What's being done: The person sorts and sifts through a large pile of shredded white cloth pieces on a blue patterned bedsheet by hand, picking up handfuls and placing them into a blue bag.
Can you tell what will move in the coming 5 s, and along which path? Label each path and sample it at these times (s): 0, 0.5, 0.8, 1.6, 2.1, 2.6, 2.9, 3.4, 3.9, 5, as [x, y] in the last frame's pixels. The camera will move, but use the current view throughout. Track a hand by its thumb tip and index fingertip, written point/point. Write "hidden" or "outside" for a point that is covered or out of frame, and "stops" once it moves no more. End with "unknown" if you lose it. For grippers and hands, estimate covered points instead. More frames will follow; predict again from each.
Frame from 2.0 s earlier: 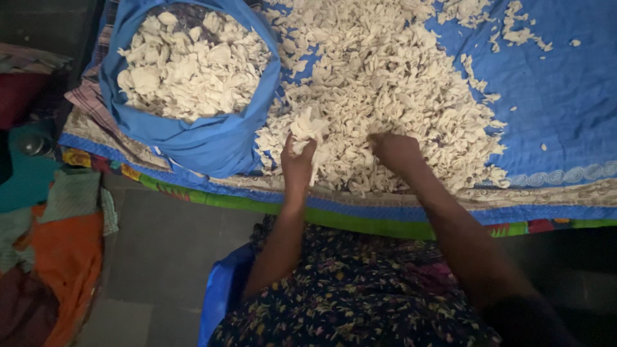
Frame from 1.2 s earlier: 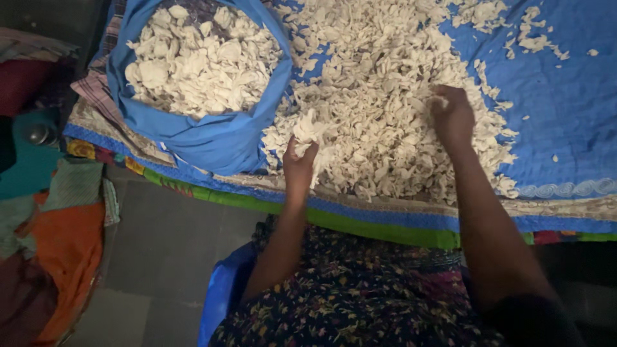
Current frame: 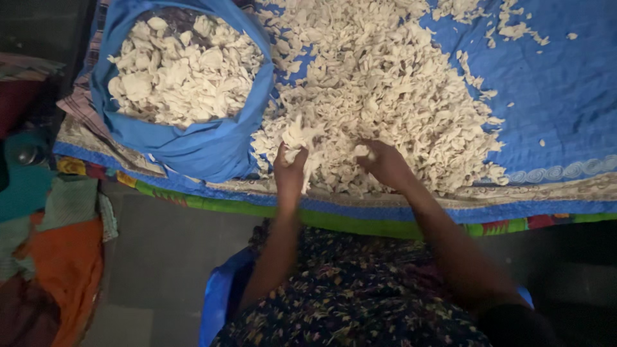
small white cloth wad: [362, 151] hidden hidden hidden hidden hidden [416, 93] [372, 131] [442, 96] [409, 92]
right hand: [356, 159]/[359, 142] [430, 118]/[426, 127] [377, 158]/[380, 142] [391, 147]/[392, 150] [396, 125]/[410, 124] [359, 142]/[360, 129] [407, 99]/[417, 89] [362, 135]/[368, 120] [425, 95]/[440, 88] [400, 100]/[404, 87]

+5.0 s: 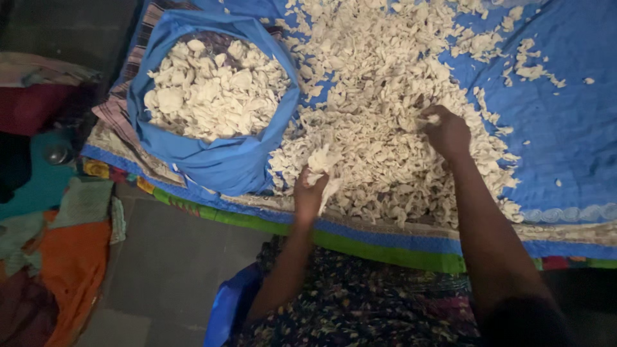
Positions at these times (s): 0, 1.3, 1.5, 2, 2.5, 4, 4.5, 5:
handful of white cloth pieces: [322, 164] [349, 171] [323, 159] [357, 161] [386, 171] [387, 156] [246, 105] hidden
small white cloth wad: [432, 120] [389, 182] [415, 171] [418, 170] [414, 163] hidden hidden hidden
left hand: [326, 175]/[319, 164] [353, 169]/[352, 164] [332, 161]/[334, 156] [361, 169]/[341, 163] [388, 183]/[383, 167] [393, 165]/[380, 139] [246, 132]/[234, 95] [249, 168]/[248, 144]
right hand: [422, 127]/[427, 115] [375, 185]/[374, 178] [398, 175]/[395, 168] [396, 171]/[396, 162] [396, 160]/[395, 158] [421, 150]/[405, 144] [419, 153]/[418, 149] [417, 158]/[413, 154]

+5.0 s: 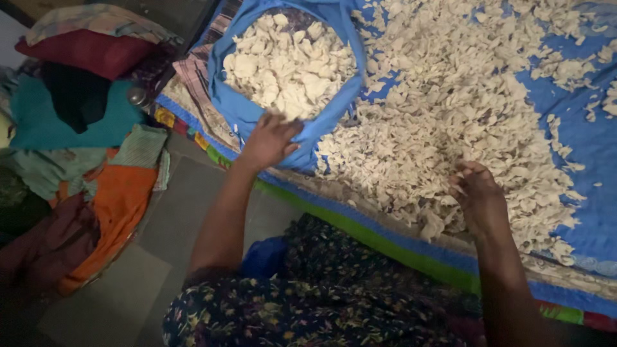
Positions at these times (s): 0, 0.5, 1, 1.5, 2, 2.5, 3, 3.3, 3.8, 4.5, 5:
pile of shredded white cloth: [451, 130] [451, 130] [451, 130] [459, 142] [454, 142] [449, 140] [453, 135] [453, 135] [448, 139] [450, 141] [452, 148]
left hand: [299, 147]/[303, 124] [322, 102]/[330, 86] [285, 79]/[282, 63] [446, 157]/[449, 152] [398, 187]/[399, 172] [394, 187]/[393, 170] [388, 189]/[384, 175] [393, 190]/[389, 172] stops
right hand: [470, 172]/[467, 166] [478, 186]/[471, 181] [454, 229]/[453, 219] [493, 203]/[508, 210] [562, 219]/[569, 212] [530, 210]/[535, 208] [401, 156]/[395, 140] [428, 215]/[414, 204] [534, 177]/[522, 164] [507, 193]/[510, 183] [440, 190]/[439, 170]

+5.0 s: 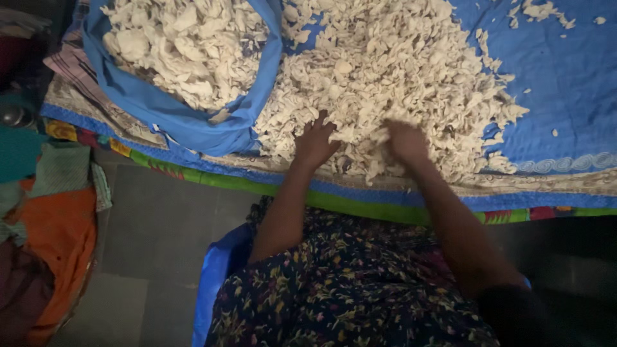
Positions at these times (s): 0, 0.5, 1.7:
right hand: [386, 136]/[380, 116] [373, 176]/[367, 156] [440, 120]/[451, 112]

